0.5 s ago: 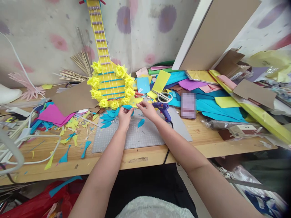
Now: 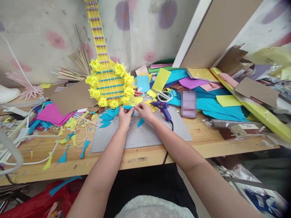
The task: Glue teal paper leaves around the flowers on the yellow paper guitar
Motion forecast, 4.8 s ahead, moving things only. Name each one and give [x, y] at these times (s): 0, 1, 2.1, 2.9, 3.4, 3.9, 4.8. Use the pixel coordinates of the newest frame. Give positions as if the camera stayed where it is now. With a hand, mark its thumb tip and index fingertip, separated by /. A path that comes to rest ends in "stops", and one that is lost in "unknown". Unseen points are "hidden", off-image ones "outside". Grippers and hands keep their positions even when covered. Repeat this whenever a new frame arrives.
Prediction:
left hand: [135, 107]/[130, 107] [127, 105]/[122, 105] [135, 107]/[128, 106] [136, 108]/[128, 106] [135, 108]/[127, 106] [130, 107]/[124, 105] [133, 107]/[127, 106]

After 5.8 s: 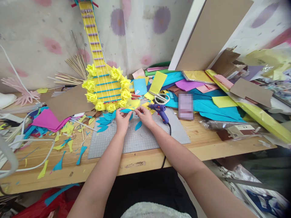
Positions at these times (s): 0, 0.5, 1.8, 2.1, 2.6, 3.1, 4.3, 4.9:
teal paper leaf sprig: [127, 111] [130, 110] [130, 109] [130, 110] [126, 109] [103, 106] [99, 104] [113, 107]
left hand: [133, 111]/[124, 109] [128, 109]/[124, 109] [120, 108]/[119, 106] [114, 106]/[117, 106] [133, 108]/[128, 107] [112, 104]/[107, 103] [107, 104]/[103, 101] [120, 107]/[114, 103]
right hand: [134, 109]/[136, 112] [136, 107]/[138, 110] [138, 108]/[138, 110] [138, 109]/[137, 111] [136, 109]/[137, 112] [135, 110]/[136, 113] [115, 123]/[117, 122] [163, 107]/[166, 103]

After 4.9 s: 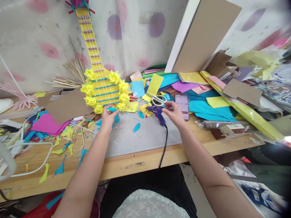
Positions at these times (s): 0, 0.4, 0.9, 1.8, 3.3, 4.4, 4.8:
teal paper leaf sprig: [112, 110] [122, 112] [125, 116] [125, 119] stops
left hand: [119, 110]/[112, 106] [129, 111]/[122, 108] [131, 117]/[125, 111] [113, 114]/[112, 111] [107, 118]/[110, 116] [162, 118]/[161, 120] [162, 118]/[160, 120]
right hand: [160, 109]/[163, 105] [154, 114]/[156, 113] [152, 113]/[154, 110] [148, 104]/[153, 98] [109, 123]/[108, 120] [189, 106]/[183, 109] [172, 108]/[170, 109]

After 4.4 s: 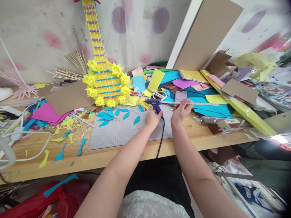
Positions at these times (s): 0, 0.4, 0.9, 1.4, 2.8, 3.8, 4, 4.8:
purple hot glue gun: [155, 104] [155, 103] [155, 103] [161, 100] [148, 98] [143, 107] stops
teal paper leaf sprig: [125, 112] [125, 112] [125, 112] hidden [126, 114] [116, 107] stops
long translucent glue stick: [191, 104] [185, 104] [186, 107] [196, 108] [180, 107] [177, 109] stops
left hand: [162, 112]/[160, 115] [162, 112]/[159, 115] [146, 115]/[148, 114] [132, 108]/[131, 102] [127, 114]/[126, 108] [121, 107]/[114, 103] stops
right hand: [188, 99]/[182, 103] [172, 101]/[170, 103] [151, 107]/[153, 107] [156, 102]/[158, 105] [143, 102]/[146, 104] [139, 111]/[141, 110] [137, 112]/[138, 110] [137, 111]/[138, 108]

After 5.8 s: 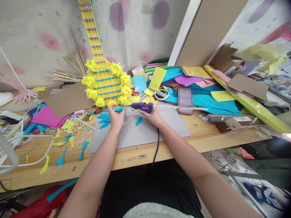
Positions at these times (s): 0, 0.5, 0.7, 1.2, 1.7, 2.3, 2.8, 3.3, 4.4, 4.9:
teal paper leaf sprig: [119, 110] [118, 110] [118, 110] [118, 109] [118, 109] [118, 109] [117, 109] [112, 109] [119, 101] [122, 94]
left hand: [125, 109]/[116, 106] [124, 108]/[116, 105] [124, 108]/[115, 105] [123, 108]/[115, 105] [123, 108]/[115, 105] [123, 108]/[115, 105] [123, 108]/[114, 106] [116, 105]/[108, 105] [115, 100]/[116, 100] [118, 97]/[116, 99]
right hand: [139, 110]/[139, 108] [139, 111]/[139, 109] [139, 111]/[139, 109] [140, 111]/[140, 109] [140, 110]/[142, 109] [142, 109]/[143, 108] [141, 110]/[143, 108] [140, 113]/[143, 113] [121, 99]/[124, 96] [119, 101]/[125, 95]

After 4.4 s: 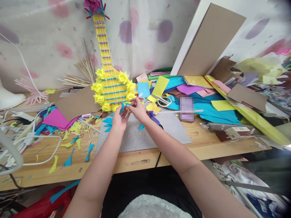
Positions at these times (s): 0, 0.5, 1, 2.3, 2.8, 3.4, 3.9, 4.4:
teal paper leaf sprig: [125, 107] [128, 101] [141, 86] [144, 72] [140, 73] [136, 74] [145, 71] [142, 71]
left hand: [122, 106]/[122, 106] [124, 103]/[122, 105] [129, 95]/[127, 95] [133, 81]/[134, 81] [129, 85]/[132, 86] [128, 87]/[131, 87] [131, 81]/[133, 83] [128, 85]/[133, 84]
right hand: [127, 106]/[130, 102] [125, 107]/[131, 102] [144, 91]/[144, 86] [143, 76]/[147, 75] [141, 78]/[142, 76] [138, 78]/[139, 75] [145, 74]/[148, 74] [142, 76]/[144, 74]

